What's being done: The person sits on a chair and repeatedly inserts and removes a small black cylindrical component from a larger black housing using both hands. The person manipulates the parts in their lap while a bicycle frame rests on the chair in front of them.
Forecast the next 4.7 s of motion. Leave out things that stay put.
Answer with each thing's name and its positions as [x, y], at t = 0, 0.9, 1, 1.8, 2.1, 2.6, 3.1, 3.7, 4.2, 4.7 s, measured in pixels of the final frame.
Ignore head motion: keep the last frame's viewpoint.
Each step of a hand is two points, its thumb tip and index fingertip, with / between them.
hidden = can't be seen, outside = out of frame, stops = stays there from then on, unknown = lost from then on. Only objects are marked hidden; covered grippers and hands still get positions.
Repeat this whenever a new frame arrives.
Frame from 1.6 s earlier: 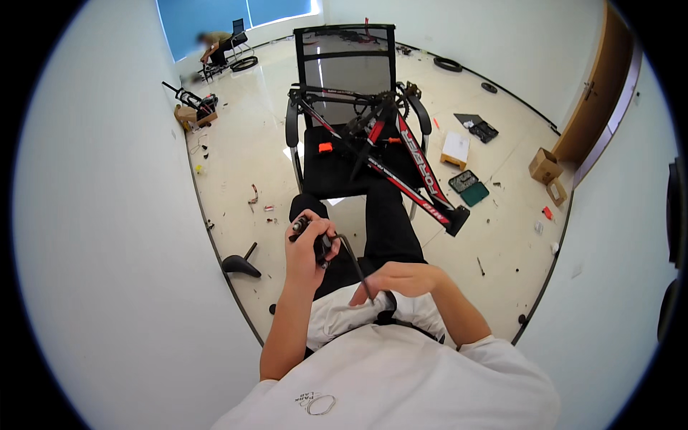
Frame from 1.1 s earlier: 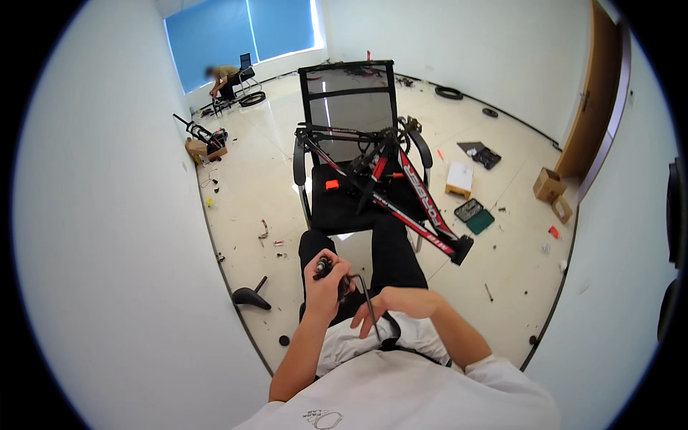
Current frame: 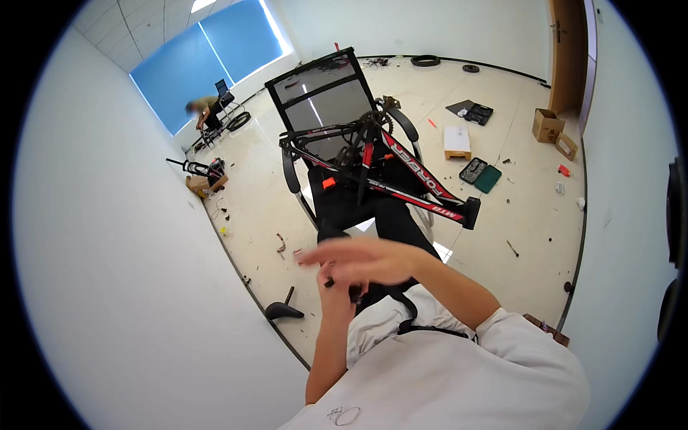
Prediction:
black bicycle brake caliper: [348, 290] [331, 284] [342, 279] [310, 274] [362, 275] [325, 285] [350, 280] [339, 266] [370, 280] [370, 281]
L-shaped hex key: hidden [357, 271] [364, 264] [345, 286] [349, 279] [356, 267] [379, 261] hidden hidden hidden
left hand: [346, 266]/[341, 269] [338, 263]/[334, 272] [352, 265]/[346, 267] [320, 257]/[317, 265] [379, 274]/[374, 275] [340, 275]/[332, 278] [371, 271]/[364, 279] [351, 265]/[354, 266] [370, 262]/[373, 266] [371, 262]/[372, 270]
right hand: [340, 277]/[317, 272] [361, 269]/[379, 300] [368, 255]/[371, 294] [339, 315]/[337, 340] [353, 242]/[342, 259] [349, 278]/[355, 255] [361, 220]/[358, 216] [325, 323]/[350, 312] [340, 263]/[323, 241] [350, 222]/[343, 209]

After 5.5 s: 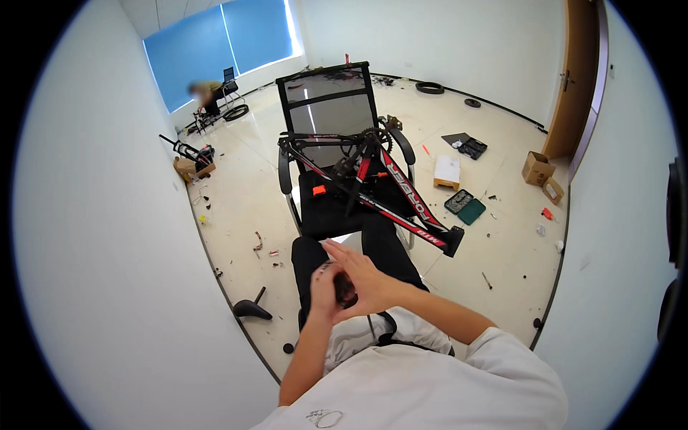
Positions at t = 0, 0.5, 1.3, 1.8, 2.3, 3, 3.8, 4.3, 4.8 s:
black bicycle brake caliper: [341, 286] [362, 297] [316, 275] [333, 283] [328, 286] [333, 282] [325, 293] [352, 286] [336, 286]
L-shaped hex key: [372, 325] [379, 271] [365, 282] [355, 289] [359, 283] [354, 293] [354, 279] hidden hidden
left hand: [338, 262]/[341, 268] [371, 277]/[369, 285] [329, 261]/[330, 272] [347, 270]/[346, 278] [333, 265]/[334, 278] [349, 269]/[348, 282] [329, 271]/[329, 284] [367, 277]/[367, 286] [338, 266]/[341, 277]
right hand: [338, 306]/[329, 241] [337, 239]/[333, 233] [347, 306]/[333, 295] [356, 315]/[337, 316] [364, 272]/[362, 297] [326, 267]/[311, 257] [343, 295]/[354, 265] [370, 234]/[376, 246] [328, 343]/[340, 334]

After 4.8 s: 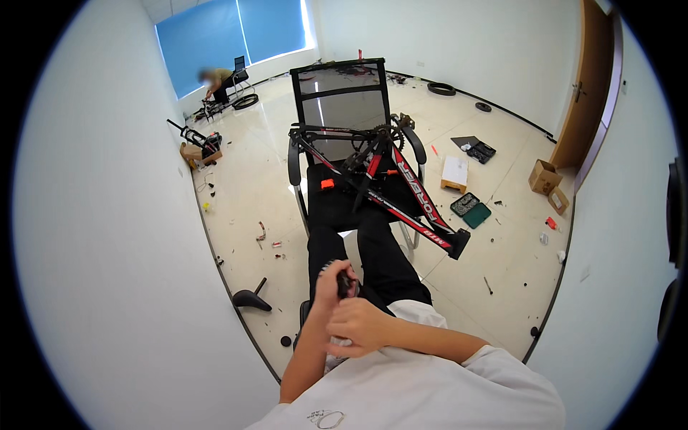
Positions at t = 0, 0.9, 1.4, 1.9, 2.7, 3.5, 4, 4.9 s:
black bicycle brake caliper: [342, 282] [358, 278] [370, 290] [343, 279] [327, 274] [359, 285] [366, 287] [372, 284]
L-shaped hex key: hidden hidden [397, 272] [381, 280] [351, 294] hidden hidden hidden
left hand: [345, 262]/[347, 273] [370, 270]/[368, 285] [384, 278]/[380, 291] [352, 262]/[354, 274] [329, 253]/[332, 264] [369, 272]/[369, 284] [377, 277]/[377, 290] [385, 282]/[383, 293]
right hand: [332, 339]/[345, 331] [357, 359]/[350, 342] [362, 250]/[354, 244] [362, 268]/[364, 238] [361, 331]/[355, 320] [352, 239]/[337, 230] [342, 263]/[320, 252] [355, 261]/[347, 263]

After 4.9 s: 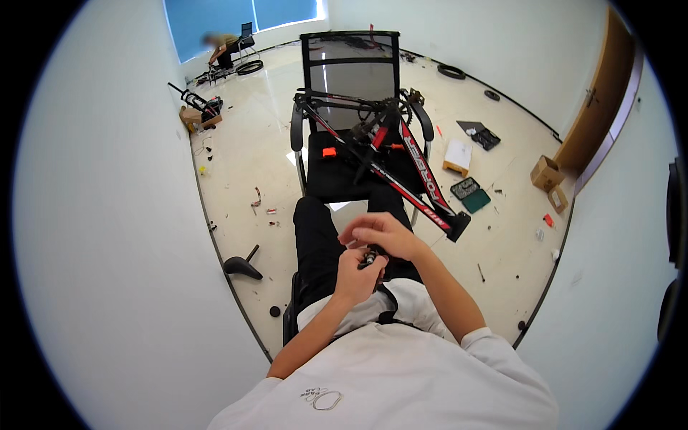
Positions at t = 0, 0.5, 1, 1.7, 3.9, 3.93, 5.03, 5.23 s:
black bicycle brake caliper: [371, 258] [334, 257] [326, 253] [349, 258] [341, 251] stops
L-shaped hex key: hidden [361, 246] [352, 230] hidden hidden hidden hidden hidden
left hand: [384, 256]/[381, 268] [336, 232]/[339, 247] [324, 227]/[328, 240] [364, 241]/[363, 248] [355, 246]/[352, 246] [355, 247]/[353, 246] [362, 254]/[355, 241] [359, 249]/[350, 239]
right hand: [356, 231]/[346, 234] [355, 243]/[367, 229] [342, 248]/[352, 219] [357, 190]/[367, 206] [382, 286]/[380, 274] [385, 286]/[385, 273] [399, 293]/[389, 281] [399, 286]/[392, 277]

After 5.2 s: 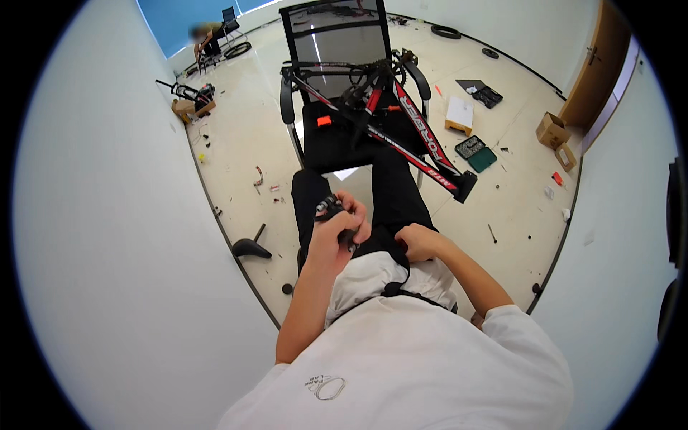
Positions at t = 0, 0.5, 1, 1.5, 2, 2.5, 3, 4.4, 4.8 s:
black bicycle brake caliper: [337, 219] [345, 225] [351, 226] [354, 230] [361, 216] [343, 226] [378, 226] [341, 224] [346, 228]
L-shaped hex key: hidden [375, 218] [369, 219] [390, 223] [388, 238] [385, 251] hidden [361, 224] [380, 224]
left hand: [355, 219]/[346, 209] [347, 202]/[351, 208] [358, 206]/[357, 210] [364, 223]/[362, 215] [381, 222]/[376, 218] [357, 217]/[345, 213] [393, 235]/[389, 229] [335, 194]/[345, 215] [362, 214]/[364, 224]
right hand: [407, 253]/[399, 244] [385, 213]/[383, 220] [372, 225]/[370, 222] [385, 229]/[386, 221] [388, 265]/[354, 244] [363, 252]/[357, 279] [362, 201]/[350, 210] [356, 235]/[363, 234] [381, 229]/[397, 209]

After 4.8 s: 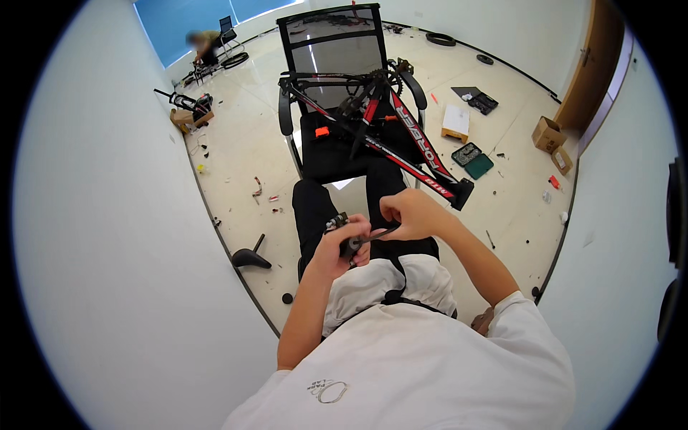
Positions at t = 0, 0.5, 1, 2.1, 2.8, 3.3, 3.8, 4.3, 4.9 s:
black bicycle brake caliper: [346, 239] [343, 238] [375, 250] [316, 224] [334, 226] [300, 229] [344, 229] [360, 241] [326, 233]
L-shaped hex key: [380, 233] [376, 290] [399, 249] [356, 239] [347, 236] [339, 233] hidden hidden [368, 210]
left hand: [361, 224]/[363, 234] [368, 219]/[367, 220] [395, 253]/[392, 249] [334, 213]/[321, 216] [351, 228]/[344, 229] [313, 216]/[306, 219] [360, 224]/[358, 226] [376, 236]/[370, 238] [340, 224]/[330, 224]
right hand: [380, 238]/[396, 218] [347, 279]/[324, 223] [345, 236]/[332, 189] [368, 284]/[360, 257] [363, 270]/[322, 255] [340, 248]/[341, 272] [374, 248]/[364, 225] [355, 213]/[347, 200] [360, 216]/[358, 183]

